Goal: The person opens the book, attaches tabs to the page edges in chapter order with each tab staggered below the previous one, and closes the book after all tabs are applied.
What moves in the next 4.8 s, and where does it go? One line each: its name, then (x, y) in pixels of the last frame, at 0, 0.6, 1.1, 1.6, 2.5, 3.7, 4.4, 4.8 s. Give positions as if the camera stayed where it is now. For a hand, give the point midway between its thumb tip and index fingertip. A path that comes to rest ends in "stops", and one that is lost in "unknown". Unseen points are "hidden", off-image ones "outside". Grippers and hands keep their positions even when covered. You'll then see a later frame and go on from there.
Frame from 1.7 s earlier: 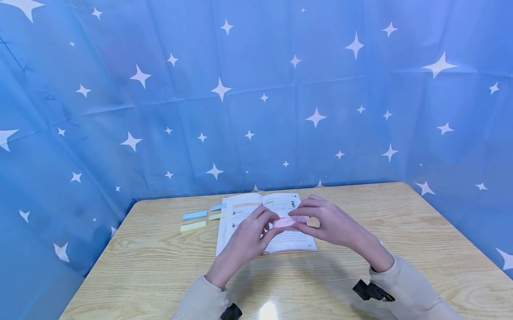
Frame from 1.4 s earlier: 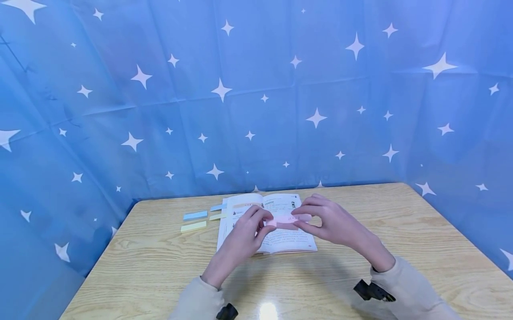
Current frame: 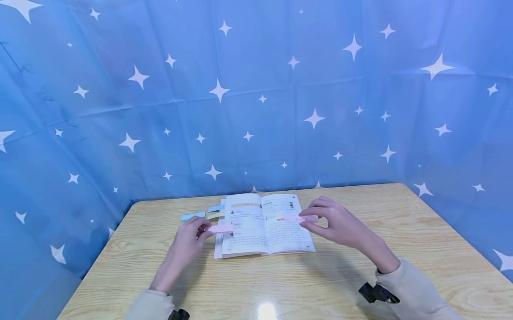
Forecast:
pink sticky tab pad: (220, 228) (196, 234) (189, 237) (188, 239) hidden (188, 239) stops
single pink sticky tab: (301, 219) (301, 220) (302, 219) (303, 219) (308, 209) (309, 205) (311, 211) (310, 214)
left hand: (218, 230) (194, 235) (187, 240) (187, 240) (222, 222) (277, 225) (291, 227) (296, 229)
right hand: (307, 222) (308, 223) (308, 223) (309, 221) (314, 210) (318, 205) (319, 210) (319, 215)

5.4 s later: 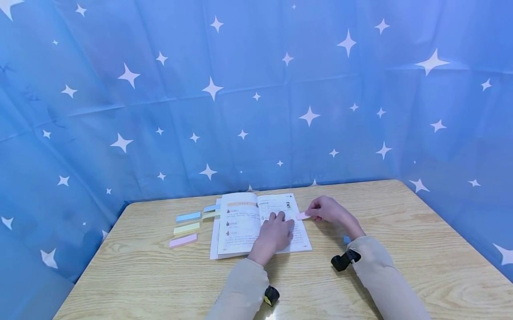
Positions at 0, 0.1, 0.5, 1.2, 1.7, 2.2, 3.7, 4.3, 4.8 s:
left hand: (299, 228) (300, 228) (302, 226) (303, 227) (303, 228) (302, 230) (257, 241) (250, 246) (250, 246)
right hand: (314, 215) (314, 215) (313, 215) (312, 209) (310, 219) (309, 219) (309, 249) (304, 242) (306, 243)

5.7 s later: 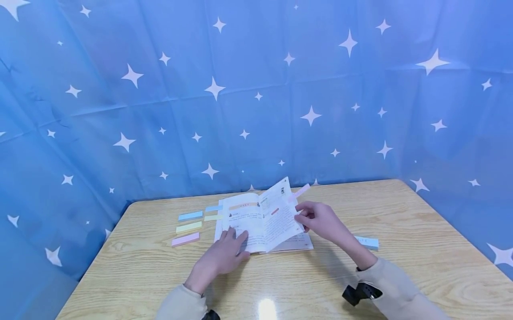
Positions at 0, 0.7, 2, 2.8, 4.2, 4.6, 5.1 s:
single pink sticky tab: (301, 192) hidden (212, 224) stops
left hand: (255, 243) (267, 212) (256, 235) (256, 241) stops
right hand: (301, 215) (277, 216) (265, 236) (260, 218) (260, 218) (264, 234) (271, 258)

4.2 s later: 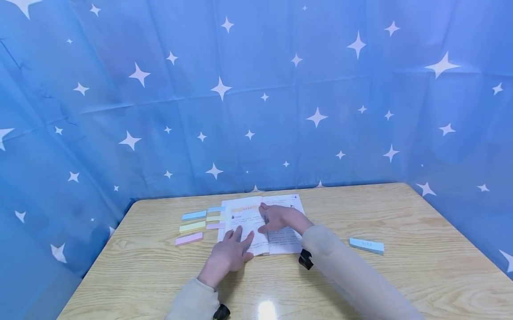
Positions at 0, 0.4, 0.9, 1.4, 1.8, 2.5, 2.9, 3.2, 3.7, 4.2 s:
blue sticky tab pad: (367, 245) (367, 245) (367, 245) (367, 245) (367, 245) (367, 245) (366, 244) (362, 241) (340, 230) (314, 228)
left hand: (259, 244) (259, 244) (259, 245) (259, 245) (259, 244) (259, 242) (259, 240) (259, 238) (270, 232) (287, 233)
right hand: (264, 219) (268, 235) (275, 259) (280, 253) (301, 240) (358, 241) (373, 249) (370, 246) (346, 236) (322, 233)

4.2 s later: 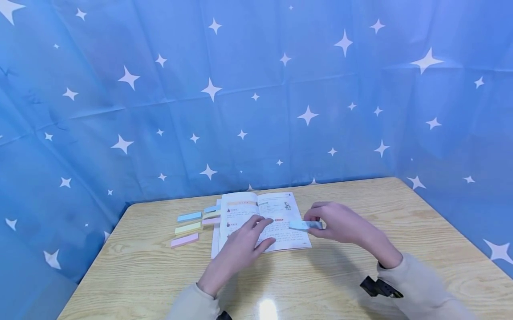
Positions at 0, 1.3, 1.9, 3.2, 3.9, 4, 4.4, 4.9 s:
blue sticky tab pad: (305, 225) (270, 227) (235, 228) (184, 248) stops
single blue sticky tab: hidden (281, 224) (286, 223) (287, 222) (291, 216) (292, 215) (298, 210) (302, 211)
left hand: (280, 230) (272, 233) (237, 231) (181, 252) (191, 241) (198, 235) (233, 223) (277, 228)
right hand: (314, 229) (289, 228) (292, 226) (294, 225) (298, 218) (299, 217) (303, 211) (309, 213)

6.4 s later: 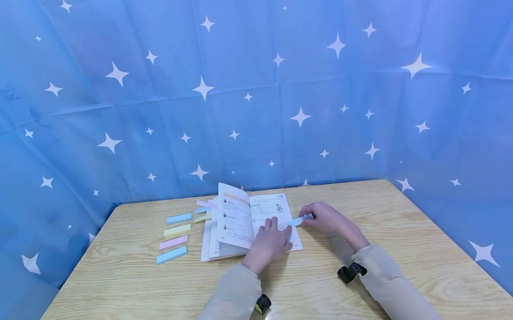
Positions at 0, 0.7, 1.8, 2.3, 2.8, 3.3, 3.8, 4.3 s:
single pink sticky tab: (205, 204) (205, 204) (205, 204) (205, 204) (205, 204) (205, 204) (205, 204) (195, 216)
left hand: (297, 235) (298, 235) (284, 235) (266, 236) (241, 238) (223, 247) (214, 246) (216, 240)
right hand: (306, 221) (299, 223) (292, 229) (278, 230) (261, 243) (250, 245) stops

